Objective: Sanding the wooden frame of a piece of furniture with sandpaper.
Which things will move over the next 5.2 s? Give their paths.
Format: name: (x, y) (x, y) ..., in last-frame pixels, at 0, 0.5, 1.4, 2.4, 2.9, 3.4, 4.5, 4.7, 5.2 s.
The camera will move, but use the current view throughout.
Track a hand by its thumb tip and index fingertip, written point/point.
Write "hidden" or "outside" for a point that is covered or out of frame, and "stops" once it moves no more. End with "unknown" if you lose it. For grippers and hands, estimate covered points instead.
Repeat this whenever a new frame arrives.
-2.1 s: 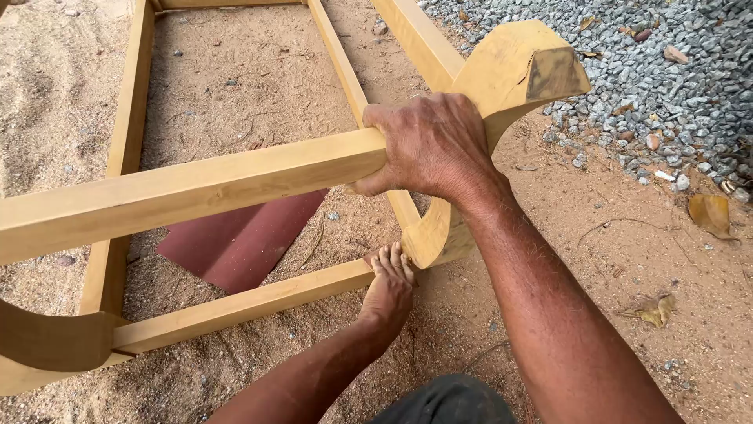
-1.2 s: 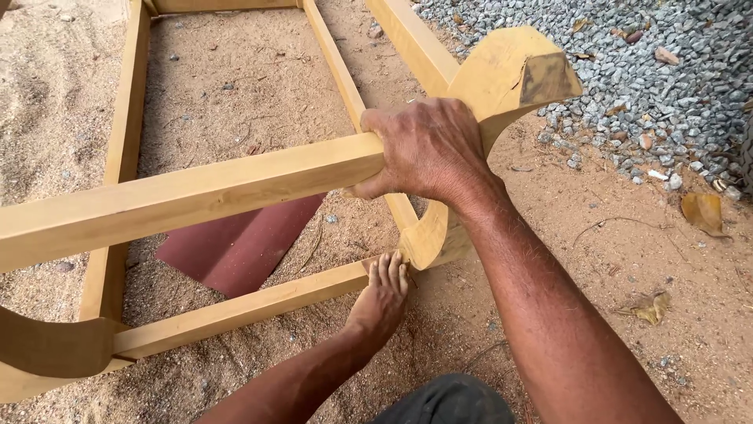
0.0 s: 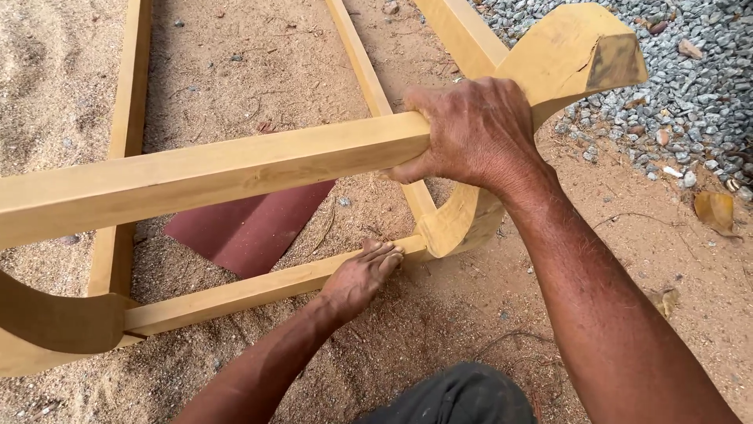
small folded piece of red sandpaper: (372, 245) (391, 242) (396, 239) (377, 246) (368, 253) (384, 247) (388, 256) (394, 243) (393, 263)
left hand: (391, 259)/(397, 251) (407, 258)/(413, 251) (411, 246)/(412, 258) (387, 262)/(394, 249) (377, 273)/(391, 253) (400, 261)/(412, 242) (404, 273)/(411, 252) (411, 257)/(423, 234) (417, 277)/(422, 252)

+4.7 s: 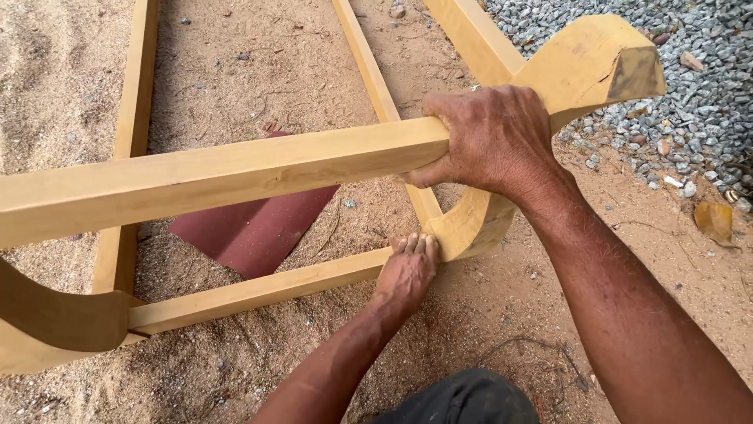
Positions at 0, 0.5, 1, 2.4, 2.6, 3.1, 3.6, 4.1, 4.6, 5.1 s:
small folded piece of red sandpaper: (399, 245) (399, 265) (395, 248) (394, 269) (395, 258) (392, 256) (395, 261) (395, 250) (398, 262) (392, 254)
left hand: (416, 260)/(429, 237) (423, 280)/(428, 255) (420, 261)/(426, 235) (427, 283)/(426, 253) (426, 269)/(430, 244) (420, 270)/(425, 247) (416, 274)/(428, 250) (416, 266)/(428, 235) (424, 277)/(427, 251) (415, 273)/(428, 246)

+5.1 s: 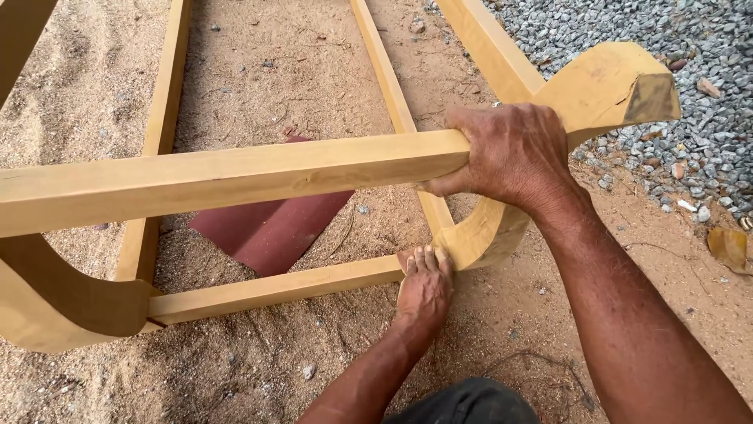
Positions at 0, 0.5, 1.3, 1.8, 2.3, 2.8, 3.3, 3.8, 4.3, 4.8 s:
left hand: (427, 278)/(441, 252) (422, 284)/(427, 261) (432, 285)/(426, 255) (418, 280)/(422, 256) (431, 284)/(428, 256) (419, 274)/(427, 249) (431, 284)/(429, 256) (409, 285)/(420, 261) (412, 266)/(420, 253) (422, 263)/(422, 254)

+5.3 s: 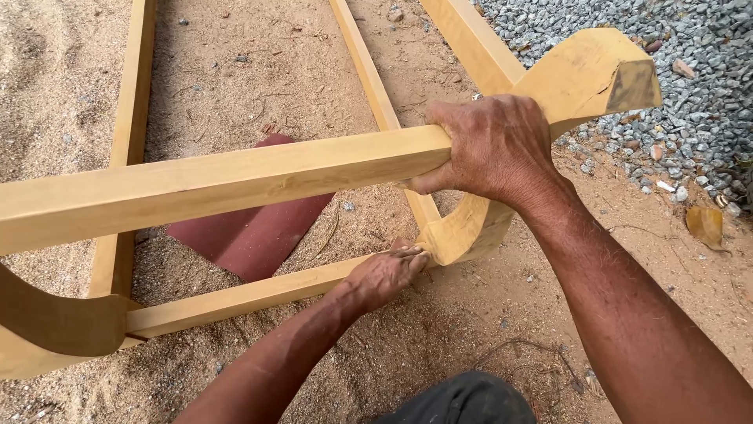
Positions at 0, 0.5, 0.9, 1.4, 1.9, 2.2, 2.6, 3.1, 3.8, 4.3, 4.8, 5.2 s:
small folded piece of red sandpaper: (401, 246) (391, 249) (398, 248) (385, 251) (377, 264) (401, 253) (210, 310) (353, 279) (331, 275) (235, 279) (227, 242) (229, 232)
left hand: (417, 256)/(420, 265) (408, 256)/(411, 262) (419, 256)/(418, 271) (400, 265)/(404, 253) (392, 288)/(405, 261) (422, 277)/(429, 251) (232, 330)/(240, 286) (357, 299)/(377, 266) (351, 295)/(358, 262) (228, 279)/(231, 254) (211, 256)/(211, 225) (212, 242)/(212, 216)
right hand: (415, 190)/(440, 137) (416, 187)/(438, 137) (418, 190)/(442, 140) (416, 192)/(439, 139) (416, 197)/(436, 138) (413, 198)/(443, 145) (413, 201)/(433, 122) (409, 203)/(438, 133) (412, 196)/(444, 136) (383, 282)/(394, 250) (369, 306)/(396, 243) (195, 357)/(198, 297)

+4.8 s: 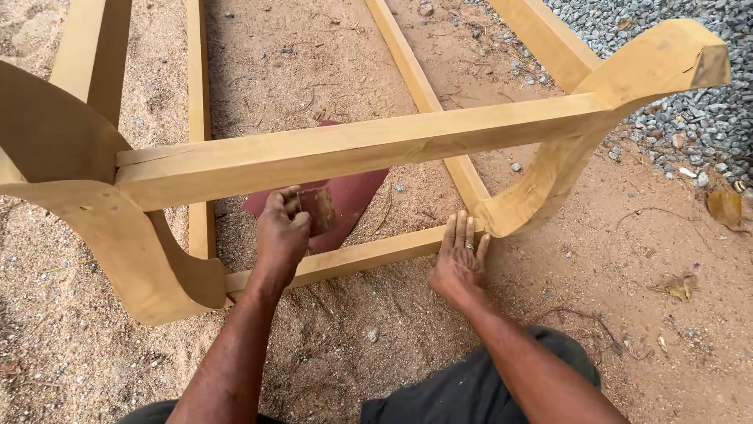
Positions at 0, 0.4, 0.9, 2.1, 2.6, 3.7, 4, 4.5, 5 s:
small folded piece of red sandpaper: (315, 211) (318, 202) (313, 201) (289, 200) (282, 207) (348, 252) (437, 194) (406, 253) (424, 229)
left hand: (303, 222)/(298, 196) (305, 209)/(301, 187) (301, 208)/(295, 183) (269, 182)/(271, 189) (266, 195)/(266, 193) (367, 283)/(359, 257) (325, 288)/(291, 266) (274, 307)/(254, 272) (308, 294)/(270, 271)
right hand: (432, 272)/(457, 214) (294, 313)/(291, 261) (442, 250)/(460, 202) (244, 326)/(259, 264) (253, 311)/(261, 272) (375, 238)/(330, 259) (429, 201)/(428, 170) (420, 242)/(408, 221) (426, 233)/(418, 213)

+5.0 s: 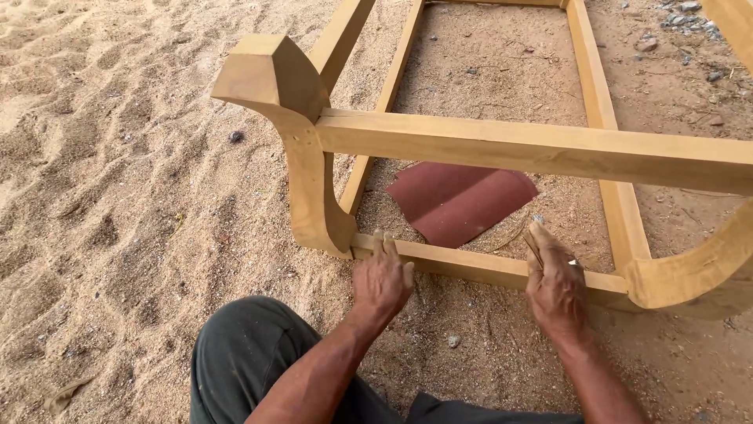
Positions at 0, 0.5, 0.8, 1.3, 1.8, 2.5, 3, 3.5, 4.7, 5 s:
small folded piece of red sandpaper: (534, 247) (542, 256) (529, 252) (565, 244) (510, 258) (649, 256) (591, 274) (586, 273) (555, 244) hidden
left hand: (404, 263)/(383, 233) (364, 267)/(359, 239) (377, 272)/(371, 243) (369, 262)/(364, 235) (402, 264)/(384, 231) (406, 274)/(389, 242) (472, 307)/(464, 254) (466, 301)/(466, 273) (476, 305)/(471, 276) (474, 304)/(467, 271)
right hand: (534, 252)/(533, 230) (534, 260)/(531, 242) (527, 256)/(523, 242) (565, 244)/(575, 224) (521, 265)/(511, 239) (648, 256)/(652, 251) (587, 287)/(607, 286) (582, 278)/(612, 276) (552, 248)/(556, 224) (526, 262)/(528, 233)

